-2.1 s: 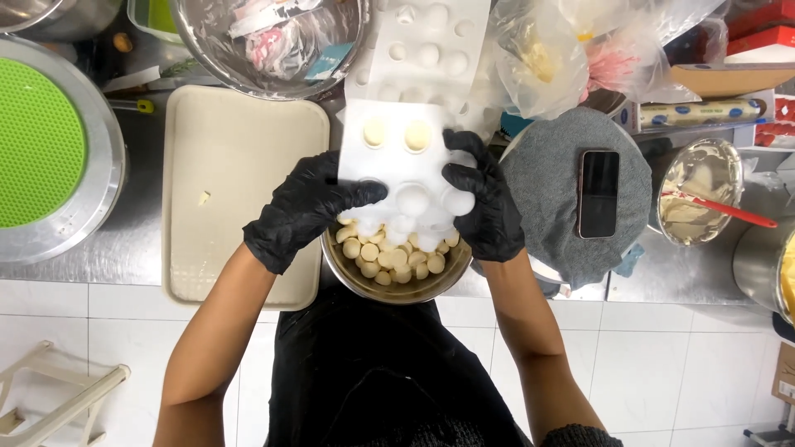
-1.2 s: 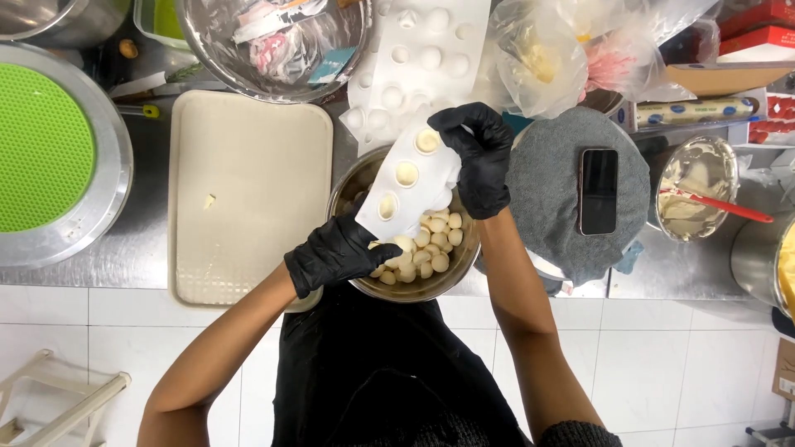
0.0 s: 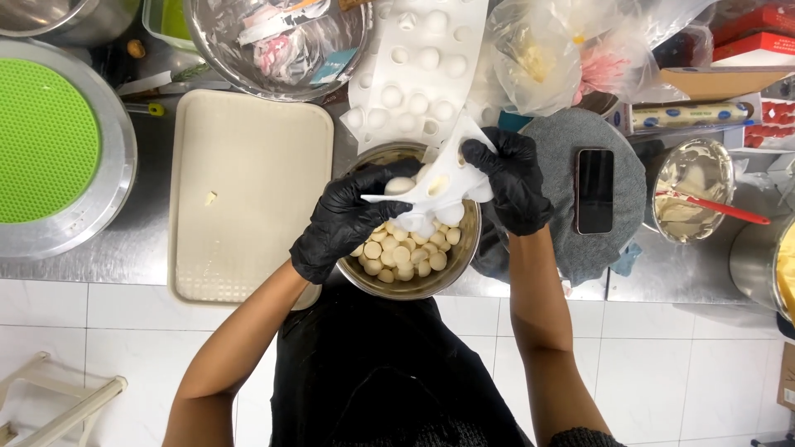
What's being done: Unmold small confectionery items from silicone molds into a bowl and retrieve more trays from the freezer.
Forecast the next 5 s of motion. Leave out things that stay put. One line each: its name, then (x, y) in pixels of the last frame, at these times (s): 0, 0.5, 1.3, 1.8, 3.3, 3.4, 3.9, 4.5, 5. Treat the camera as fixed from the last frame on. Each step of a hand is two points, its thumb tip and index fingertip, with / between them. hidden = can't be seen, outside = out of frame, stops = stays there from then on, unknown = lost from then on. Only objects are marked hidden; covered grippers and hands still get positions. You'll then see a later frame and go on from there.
white silicone mold: (437, 184) (436, 173) (430, 169) (424, 170) (427, 179) (426, 179) (432, 214) (430, 187) (520, 59)
left hand: (402, 209)/(406, 167) (399, 231)/(400, 194) (382, 205)/(397, 170) (389, 212)/(386, 152) (407, 227)/(412, 170) (408, 222)/(411, 167) (421, 216)/(424, 182) (410, 226)/(406, 179) (367, 203)/(357, 167)
right hand: (466, 152)/(466, 140) (457, 118)/(461, 112) (429, 113)/(429, 104) (433, 128)/(434, 113) (430, 149)/(428, 133) (428, 150)/(428, 134) (422, 147)/(429, 153) (420, 154)/(421, 149) (526, 25)/outside

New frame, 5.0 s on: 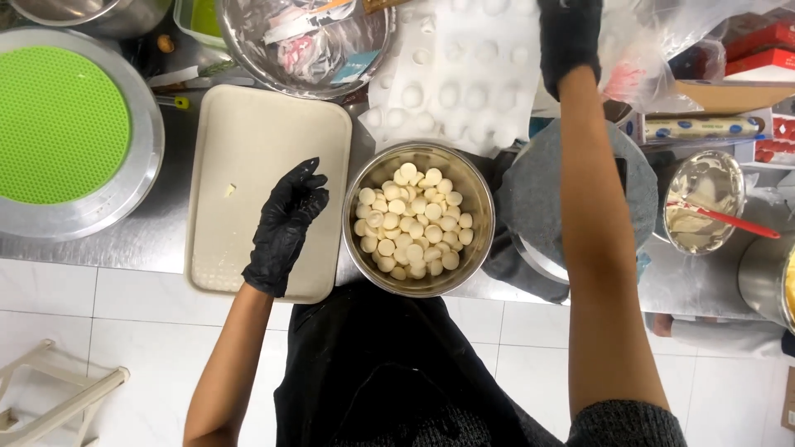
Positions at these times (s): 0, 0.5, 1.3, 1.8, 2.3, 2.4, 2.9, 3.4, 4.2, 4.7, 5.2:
white silicone mold: (482, 75) (469, 11) (464, 99) hidden hidden hidden hidden hidden hidden hidden hidden
left hand: (324, 202)/(318, 166) (362, 268)/(351, 246) (215, 421)/(206, 402) outside outside outside outside outside outside outside outside
right hand: (495, 45)/(520, 8) (452, 31)/(462, 11) (271, 287)/(240, 276) (62, 299)/(46, 283) outside outside outside outside outside outside outside

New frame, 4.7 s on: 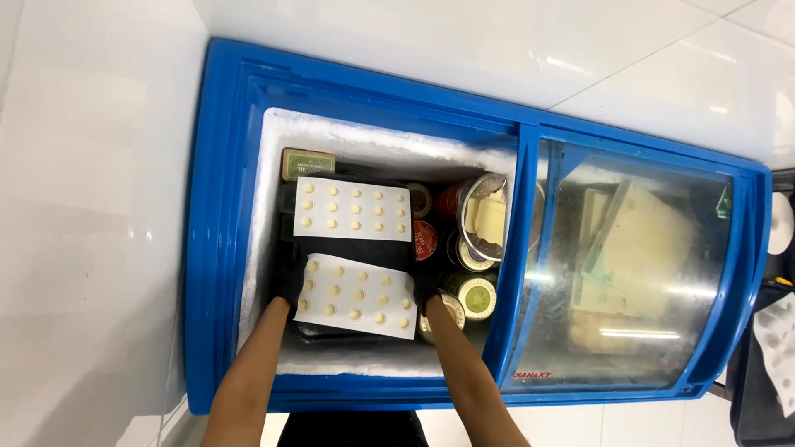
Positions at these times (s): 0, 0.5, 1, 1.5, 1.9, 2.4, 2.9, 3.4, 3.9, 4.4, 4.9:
black plastic tray: (354, 251) (352, 254) (360, 238) (440, 247) (632, 258) (646, 235) (643, 228) (675, 224) (626, 214) (589, 216) (610, 217)
white silicone mold: (356, 296) (355, 299) (364, 292) (429, 318) (595, 293) (624, 258) (633, 243) (667, 228) (605, 227) (566, 214) (579, 213)
white silicone mold: (353, 210) (352, 208) (360, 188) (460, 174) (694, 224) (709, 205) (701, 195) (725, 191) (711, 191) (675, 221) (689, 209)
white silicone mold: hidden hidden hidden hidden hidden (588, 300) (582, 286) (620, 278) (732, 211) (627, 201) (652, 198)
left hand: (307, 251)/(295, 240) (306, 254)/(293, 239) (308, 250)/(304, 237) (390, 250)/(389, 221) (564, 295)/(563, 275) (591, 262)/(594, 239) (585, 252)/(594, 243) (784, 264)/(784, 237) (723, 174)/(740, 140) (558, 242)/(557, 234) (546, 253)/(539, 233)
right hand: (408, 269)/(410, 270) (400, 271)/(403, 265) (428, 255)/(427, 247) (524, 277)/(511, 270) (672, 320)/(651, 306) (704, 293)/(685, 284) (721, 281)/(705, 264) (717, 274)/(701, 254) (657, 295)/(644, 273) (623, 292)/(608, 269) (675, 269)/(676, 257)

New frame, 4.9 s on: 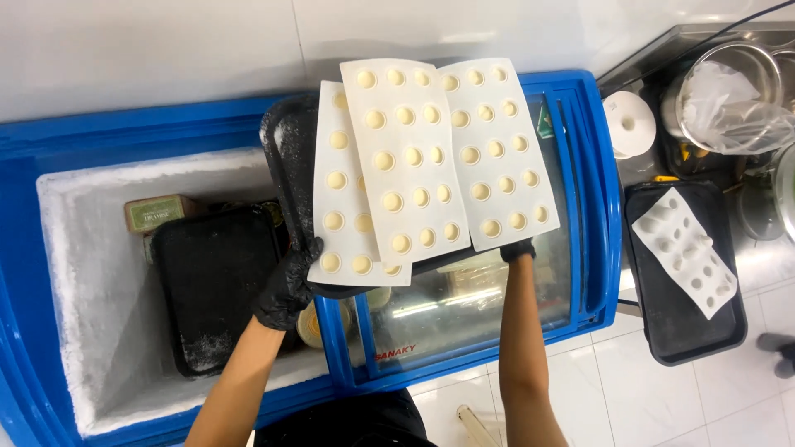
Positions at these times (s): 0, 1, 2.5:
black plastic tray: (397, 186) (429, 182) (495, 166)
white silicone mold: (358, 192) (411, 185) (483, 168)
white silicone mold: (494, 151) (515, 160) hidden
white silicone mold: (405, 159) (442, 157) (519, 147)
white silicone mold: (478, 261) (545, 112) (559, 191)
black plastic tray: (224, 289) (224, 289) (249, 273)
left hand: (322, 242)/(333, 223) (377, 225)/(393, 212) (221, 327)/(219, 319)
right hand: (516, 212)/(521, 199) (609, 101)/(593, 110) (312, 332)/(310, 309)

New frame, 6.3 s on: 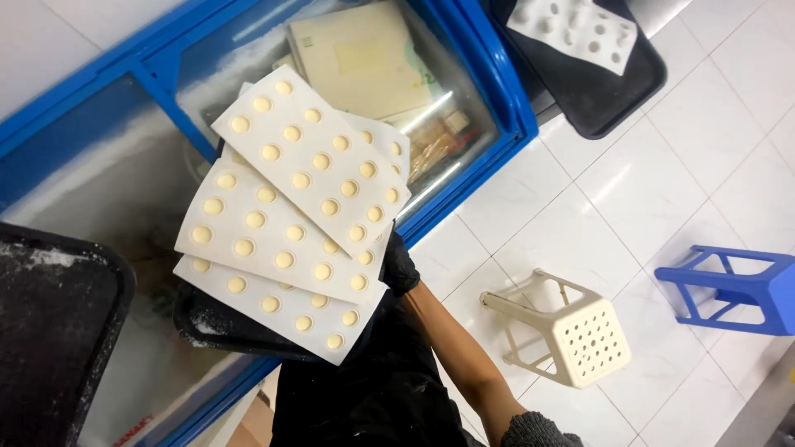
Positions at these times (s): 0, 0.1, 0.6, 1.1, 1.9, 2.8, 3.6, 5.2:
black plastic tray: (283, 255) (331, 231) (577, 206) (651, 182) (659, 97) (645, 93) (659, 89) (628, 74)
white silicone mold: (280, 298) (322, 278) (542, 234) (613, 209) (639, 136) (618, 133) (618, 131) (602, 105)
white silicone mold: (379, 161) (428, 145) (694, 162) (788, 147) (759, 32) (743, 53) (757, 58) outside
white silicone mold: (280, 236) (328, 213) (582, 186) (660, 170) (666, 84) (649, 84) (652, 83) (635, 55)
white silicone mold: (311, 159) (374, 137) (671, 122) (755, 108) outside outside outside outside
black plastic tray: hidden (111, 291) (340, 99) (459, 95) (418, 116) (403, 81) (420, 86) (413, 115)
white silicone mold: (573, 27) (573, 27) (573, 27) (573, 27) (573, 27) (573, 27) (482, 15) (357, 116)
right hand: (380, 223)/(360, 216) (417, 219)/(405, 206) (644, 230)/(630, 219) (717, 230)/(707, 221) (730, 111)/(714, 107) (698, 127)/(689, 121) (705, 126)/(695, 121) (722, 100)/(707, 93)

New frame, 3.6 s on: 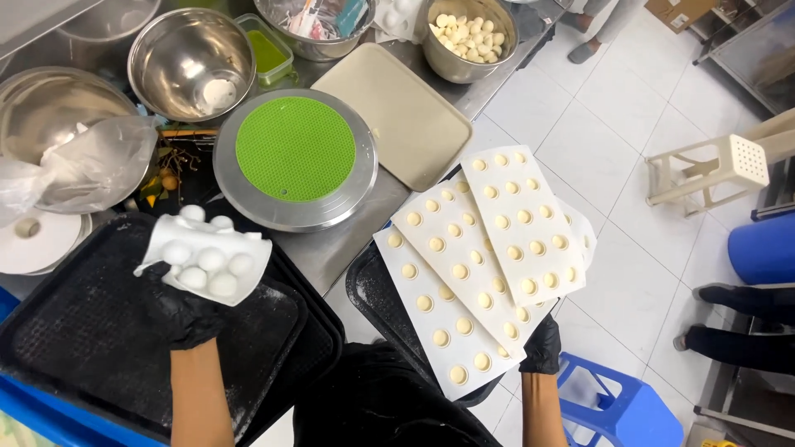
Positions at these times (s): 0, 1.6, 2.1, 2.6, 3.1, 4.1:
black plastic tray: (453, 292) (439, 253) (410, 282) (484, 256) (452, 154) (443, 99)
white silicone mold: (437, 317) (441, 262) (424, 294) (490, 292) (443, 201) (411, 163)
white silicone mold: (571, 236) (519, 175) (529, 206) (557, 154) (402, 89) (376, 62)
white silicone mold: (466, 263) (461, 216) (443, 240) (491, 232) (424, 173) (401, 146)
white silicone mold: (523, 223) (488, 166) (487, 189) (512, 171) (395, 114) (364, 93)
black plastic tray: (149, 335) (193, 326) (217, 324) (220, 332) (220, 332) hidden
white silicone mold: (205, 257) (111, 347) (111, 347) (111, 347) hidden hidden
left hand: (230, 267)/(201, 249) (190, 415)/(137, 417) (214, 440)/(169, 433) (391, 251)/(415, 257) (416, 216)/(401, 207) (401, 115)/(397, 114)
right hand: (531, 308)/(525, 296) (547, 277)/(534, 263) (513, 284)/(506, 266) (563, 238)/(550, 229) (456, 126)/(444, 128) (503, 105)/(484, 100)

